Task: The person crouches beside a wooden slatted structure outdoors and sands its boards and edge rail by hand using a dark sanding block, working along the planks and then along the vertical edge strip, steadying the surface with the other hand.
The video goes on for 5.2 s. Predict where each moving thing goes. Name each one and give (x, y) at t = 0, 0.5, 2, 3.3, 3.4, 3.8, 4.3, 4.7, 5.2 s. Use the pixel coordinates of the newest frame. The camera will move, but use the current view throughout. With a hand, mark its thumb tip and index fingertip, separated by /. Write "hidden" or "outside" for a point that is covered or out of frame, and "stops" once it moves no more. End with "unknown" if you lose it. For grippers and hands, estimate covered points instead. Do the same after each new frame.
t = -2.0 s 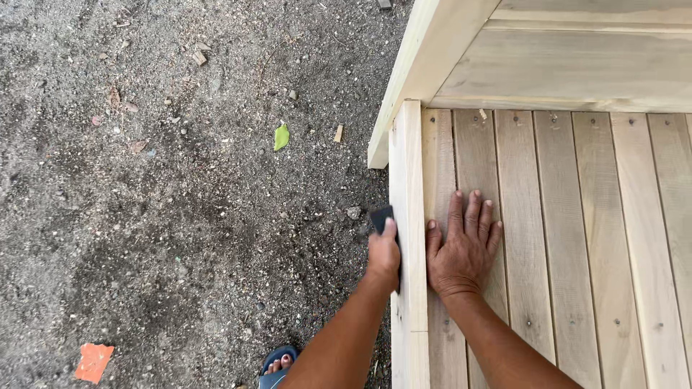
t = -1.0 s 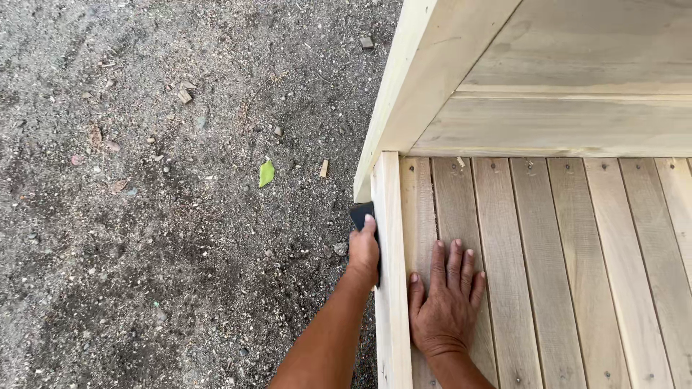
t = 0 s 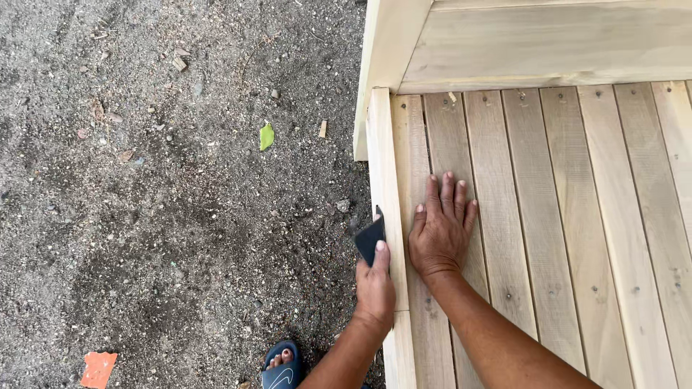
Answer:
dark gray sanding pad: (371, 241) (393, 268) (382, 284) (388, 228) (391, 249) (396, 234) (375, 239) (378, 304) (382, 316)
left hand: (380, 233)/(384, 227) (425, 295)/(409, 249) (410, 301)/(400, 251) (421, 246)/(413, 200) (422, 274)/(412, 227) (410, 249)/(395, 213) (378, 238)/(396, 244) (387, 305)/(391, 283) (390, 312)/(396, 300)
right hand: (420, 206)/(435, 176) (447, 239)/(443, 207) (453, 289)/(453, 253) (465, 282)/(464, 247) (461, 279)/(462, 243) (428, 265)/(454, 229) stops

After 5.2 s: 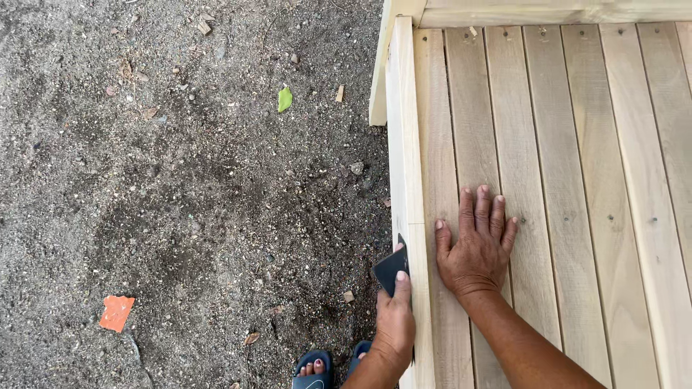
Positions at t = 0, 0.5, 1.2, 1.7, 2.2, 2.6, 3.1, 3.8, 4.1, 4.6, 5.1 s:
dark gray sanding pad: (391, 271) (389, 249) (381, 186) (379, 179) (375, 162) (378, 256) (377, 236) (376, 171) (384, 238) (410, 268) (418, 285)
left hand: (400, 264)/(406, 259) (395, 245)/(404, 243) (388, 181)/(397, 197) (387, 176)/(397, 188) (382, 150)/(393, 166) (384, 241)/(390, 254) (384, 214)/(395, 224) (383, 173)/(394, 188) (393, 229)/(401, 223) (422, 267)/(411, 234) (453, 311)/(463, 264)
right hand: (440, 223)/(470, 188) (440, 222)/(470, 188) (441, 224)/(471, 190) (438, 226)/(470, 191) (434, 228)/(465, 194) (434, 228)/(463, 194) (436, 229)/(466, 195) (437, 231)/(467, 197) (437, 227)/(465, 193) (457, 228)/(473, 195) (471, 288)/(486, 248)

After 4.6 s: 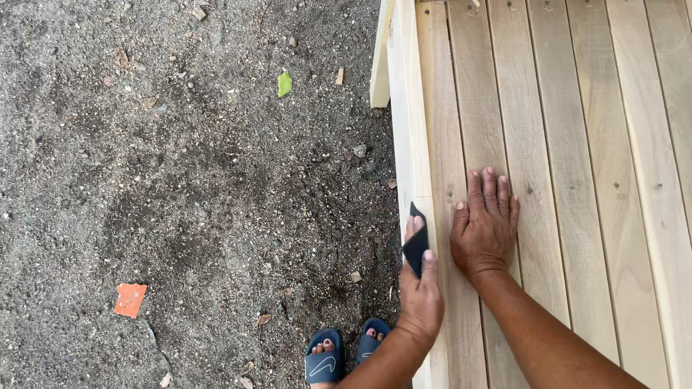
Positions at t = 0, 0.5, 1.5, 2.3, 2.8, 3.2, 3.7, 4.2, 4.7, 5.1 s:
dark gray sanding pad: (416, 245) (425, 261) (420, 336) (415, 281) (422, 347) (408, 221) (414, 257) (424, 327) (414, 274) (414, 234)
left hand: (429, 243)/(417, 212) (460, 285)/(469, 240) (450, 366)/(451, 310) (453, 297)/(438, 251) (451, 376)/(453, 321) (443, 239)/(439, 194) (451, 281)/(449, 235) (456, 369)/(466, 313) (447, 304)/(445, 251) (451, 255)/(449, 207)
right hand: (461, 205)/(477, 172) (476, 263)/(491, 223) (485, 251)/(476, 219) (489, 277)/(481, 246) (491, 283)/(483, 249) (493, 285)/(484, 250) stops

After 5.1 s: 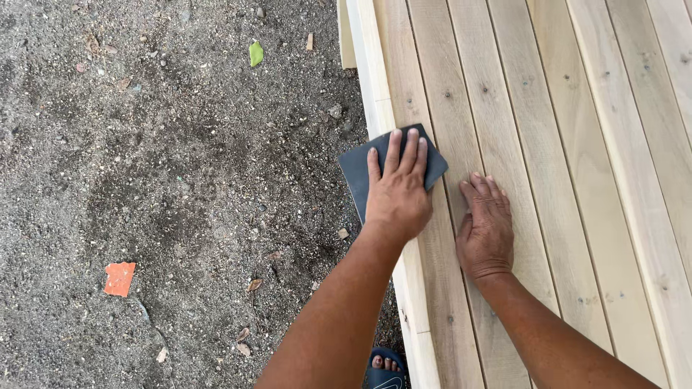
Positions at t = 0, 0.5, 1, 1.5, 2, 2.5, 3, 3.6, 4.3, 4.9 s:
dark gray sanding pad: (390, 172) (398, 211) (406, 260) (384, 233) (381, 197) (388, 176) (387, 151) (366, 157) (378, 204) (377, 175)
left hand: (427, 187)/(421, 140) (429, 237)/(429, 186) (436, 289)/(443, 234) (414, 255)/(413, 206) (413, 216)/(409, 177) (424, 194)/(413, 148) (403, 161)/(378, 130) (374, 160)/(395, 167) (387, 204)/(402, 201) (380, 173)/(400, 179)
right hand: (474, 213)/(463, 181) (470, 210)/(461, 180) (468, 208)/(462, 180) (469, 212)/(461, 183) (468, 212)/(460, 182) (470, 211)/(461, 183) (465, 209)/(460, 180) (458, 209)/(464, 179) (417, 179)/(456, 145) (420, 181)/(458, 148)

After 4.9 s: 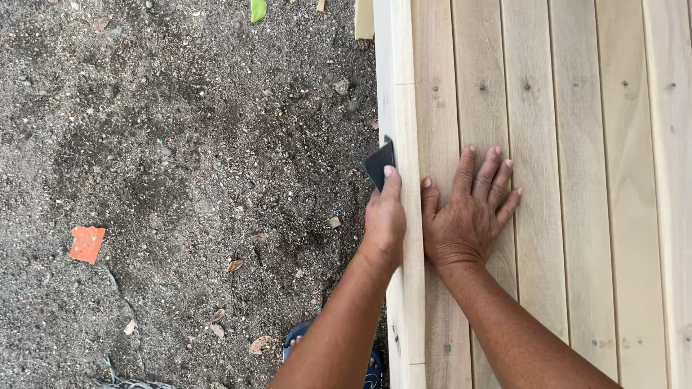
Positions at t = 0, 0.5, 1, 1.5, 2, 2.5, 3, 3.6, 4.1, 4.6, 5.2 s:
dark gray sanding pad: (381, 166) (384, 165) (382, 187) (382, 210) (384, 195) (381, 250) (382, 228) (386, 214) (398, 252) (403, 259) (397, 212)
left hand: (385, 166)/(405, 173) (391, 162)/(405, 164) (392, 183)/(408, 182) (389, 205)/(414, 209) (391, 184)/(412, 187) (389, 243)/(411, 247) (388, 225)/(413, 229) (394, 214)/(411, 217) (410, 256)/(392, 221) (431, 290)/(438, 236) (439, 236)/(428, 184)
right hand: (428, 180)/(476, 149) (428, 182)/(476, 151) (430, 182)/(478, 151) (431, 179)/(478, 148) (431, 180)/(479, 148) (429, 182)/(478, 151) (429, 180)/(476, 149) (427, 176)/(478, 144) (437, 175)/(465, 140) (480, 241)/(481, 214) (473, 241)/(475, 212)

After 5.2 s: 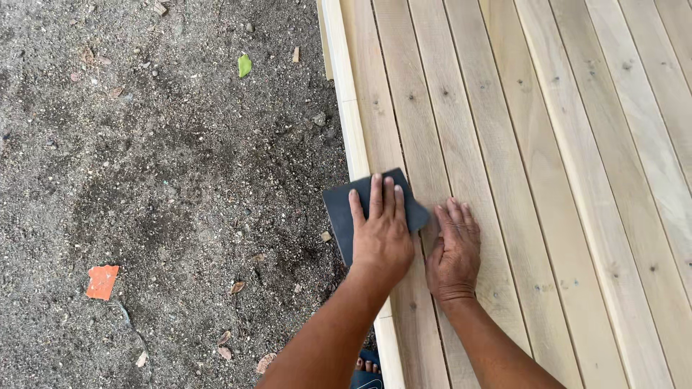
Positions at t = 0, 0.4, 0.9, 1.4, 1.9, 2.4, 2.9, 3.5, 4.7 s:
dark gray sanding pad: (372, 213) (379, 251) (378, 274) (370, 257) (372, 256) (377, 241) (387, 272) (391, 319) (406, 344)
left hand: (411, 229)/(396, 185) (414, 274)/(397, 227) (409, 302)/(402, 252) (399, 279)/(394, 233) (400, 289)/(394, 238) (408, 269)/(402, 214) (416, 313)/(410, 251) (422, 356)/(412, 298) (436, 371)/(423, 318)
right hand: (443, 231)/(440, 205) (440, 238)/(439, 206) (446, 237)/(439, 205) (449, 238)/(438, 211) (444, 240)/(435, 217) (448, 238)/(448, 211) (455, 227)/(446, 206) (450, 236)/(439, 215) (460, 237)/(447, 216)

